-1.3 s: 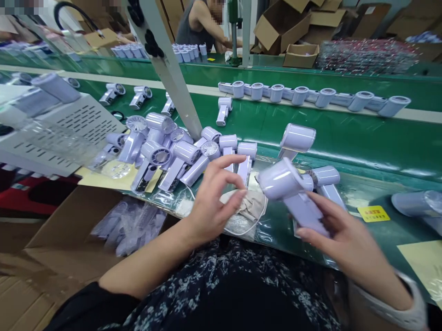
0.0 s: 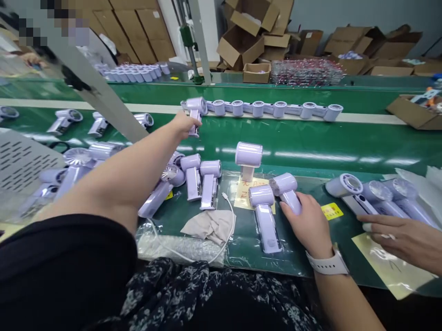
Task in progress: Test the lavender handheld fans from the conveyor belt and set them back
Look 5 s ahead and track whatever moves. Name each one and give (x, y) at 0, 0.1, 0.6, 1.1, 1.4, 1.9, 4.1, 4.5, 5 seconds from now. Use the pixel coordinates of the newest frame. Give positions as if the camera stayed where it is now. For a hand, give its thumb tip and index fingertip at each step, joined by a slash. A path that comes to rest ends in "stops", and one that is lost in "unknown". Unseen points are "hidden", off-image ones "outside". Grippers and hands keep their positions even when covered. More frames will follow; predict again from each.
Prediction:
lavender handheld fan: (195, 114) (173, 107) (125, 243) (83, 224) (69, 239) (77, 229) (86, 227) (107, 244) (154, 222)
lavender handheld fan: (288, 192) (289, 191) (156, 202) (123, 202) (115, 211) (127, 204) (145, 237) (145, 258) (186, 244)
white charging cable: (204, 263) (204, 263) (204, 267) (195, 293) (188, 299) (186, 301) (181, 293) stops
left hand: (207, 109)/(205, 108) (190, 111)/(189, 113) (160, 238)/(197, 213) (74, 218)/(153, 203) (52, 223)/(151, 213) (59, 214)/(145, 215) (106, 229)/(144, 204) (177, 250)/(182, 219) (195, 228)/(193, 211)
right hand: (284, 200)/(288, 197) (288, 200)/(293, 197) (215, 207)/(213, 200) (203, 231)/(205, 232) (177, 257)/(189, 278) (181, 255)/(186, 274) (182, 244)/(191, 218) (210, 249)/(215, 221) (223, 239)/(221, 215)

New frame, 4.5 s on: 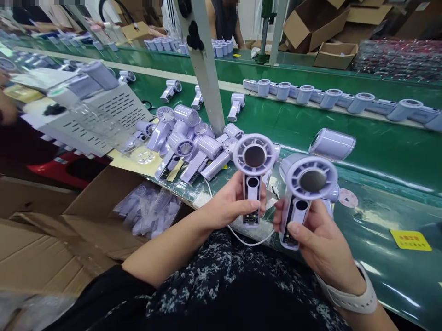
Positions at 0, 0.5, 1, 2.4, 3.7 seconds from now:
lavender handheld fan: (253, 175) (259, 174) (256, 176) (259, 185) (280, 197)
lavender handheld fan: (303, 196) (315, 200) (311, 198) (310, 201) (331, 207)
left hand: (263, 207)/(260, 184) (270, 195)/(260, 181) (268, 199)/(260, 181) (266, 186)/(256, 180) (276, 207)/(271, 186)
right hand: (289, 218)/(289, 196) (296, 215)/(289, 194) (296, 210)/(289, 197) (315, 196)/(290, 203) (337, 199)/(325, 184)

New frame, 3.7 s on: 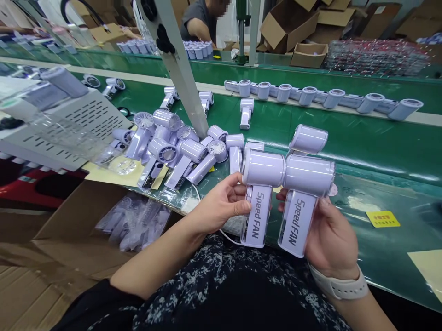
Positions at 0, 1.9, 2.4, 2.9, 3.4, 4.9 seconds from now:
lavender handheld fan: (260, 195) (214, 171) (368, 200) outside outside hidden
lavender handheld fan: (303, 200) (393, 215) (406, 198) outside outside hidden
lavender handheld fan: (310, 192) (310, 192) (310, 192) (318, 192) (313, 190) (224, 158)
lavender handheld fan: (246, 112) (246, 112) (246, 112) (268, 113) (237, 173) (219, 169)
white charging cable: (233, 241) (233, 241) (233, 241) (233, 241) (233, 241) (247, 255)
left hand: (257, 205)/(255, 184) (221, 200)/(245, 155) (302, 57)/(296, 48) (281, 115)/(275, 113) (240, 168)/(256, 175) (181, 160)/(229, 177)
right hand: (315, 190)/(304, 178) (332, 214)/(349, 171) (362, 206)/(406, 179) (293, 196)/(303, 184) (287, 196)/(293, 177) (237, 213)/(236, 229)

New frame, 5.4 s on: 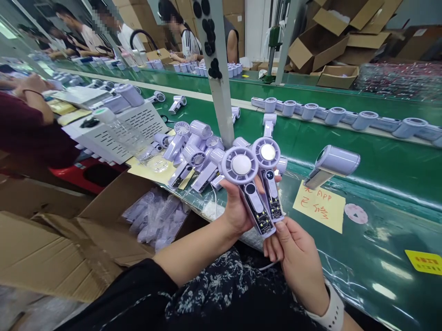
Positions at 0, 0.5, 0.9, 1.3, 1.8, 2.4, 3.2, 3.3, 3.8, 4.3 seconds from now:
lavender handheld fan: (269, 175) (314, 177) (341, 204) (311, 208) (307, 211) (305, 216) (313, 217) (314, 217) (316, 217) (320, 217)
lavender handheld fan: (248, 187) (304, 222) (251, 175) (269, 188) (271, 193) (264, 188) (267, 191) (268, 191) (267, 192) (283, 207)
white charging cable: (267, 267) (266, 253) stops
left hand: (221, 176)/(259, 195) (280, 248)/(287, 207) (259, 188)/(259, 176) (285, 215)/(278, 193) (284, 219)/(276, 201) (274, 203)/(270, 191) (281, 206)/(274, 194) (279, 203)/(274, 192) (281, 215)/(271, 195) (282, 205)/(274, 200)
right hand: (275, 216)/(273, 242) (297, 221)/(289, 201) (321, 217)/(315, 206) (303, 221)/(295, 210) (298, 224)/(290, 211) (300, 218)/(291, 217) (308, 221)/(296, 217) (310, 221)/(298, 217) (320, 218)/(300, 215) (328, 215)/(311, 211)

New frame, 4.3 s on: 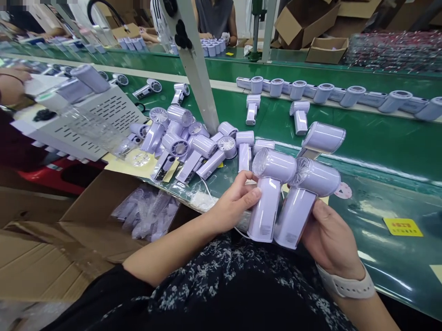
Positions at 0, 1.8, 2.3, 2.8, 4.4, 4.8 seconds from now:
lavender handheld fan: (269, 190) hidden (127, 192) (281, 201) hidden hidden
lavender handheld fan: (300, 116) (300, 116) (300, 116) (300, 116) (367, 136) (328, 141)
lavender handheld fan: (253, 108) (253, 108) (253, 108) (253, 108) (343, 138) (303, 146)

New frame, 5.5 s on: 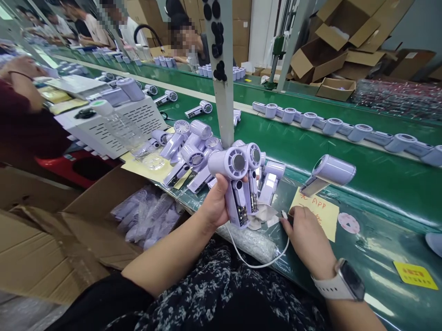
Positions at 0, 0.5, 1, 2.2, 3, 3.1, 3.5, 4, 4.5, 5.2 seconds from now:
lavender handheld fan: (251, 171) (266, 174) (260, 176) (301, 196) (308, 211) (309, 212) (311, 217) (309, 225) (313, 229) (305, 223)
lavender handheld fan: (232, 180) (244, 179) (240, 185) (252, 207) (261, 196) (262, 196) (257, 199) stops
white charging cable: (258, 267) (259, 267) (263, 279) (267, 256) stops
left hand: (220, 172)/(247, 183) (224, 163)/(255, 184) (215, 171)/(250, 191) (258, 220)/(269, 197) (278, 220)/(270, 208) (279, 222)/(270, 207) (273, 222)/(270, 207) (274, 213)/(271, 208) (277, 216)/(272, 208) (268, 204)/(264, 205)
right hand: (283, 215)/(286, 218) (262, 228)/(262, 245) (258, 232)/(252, 248) (286, 235)/(289, 202) (295, 223)/(291, 211) (297, 223)/(289, 211) (297, 227)/(290, 215) (296, 227)/(290, 216) (299, 228)/(289, 222) (299, 222)/(291, 209)

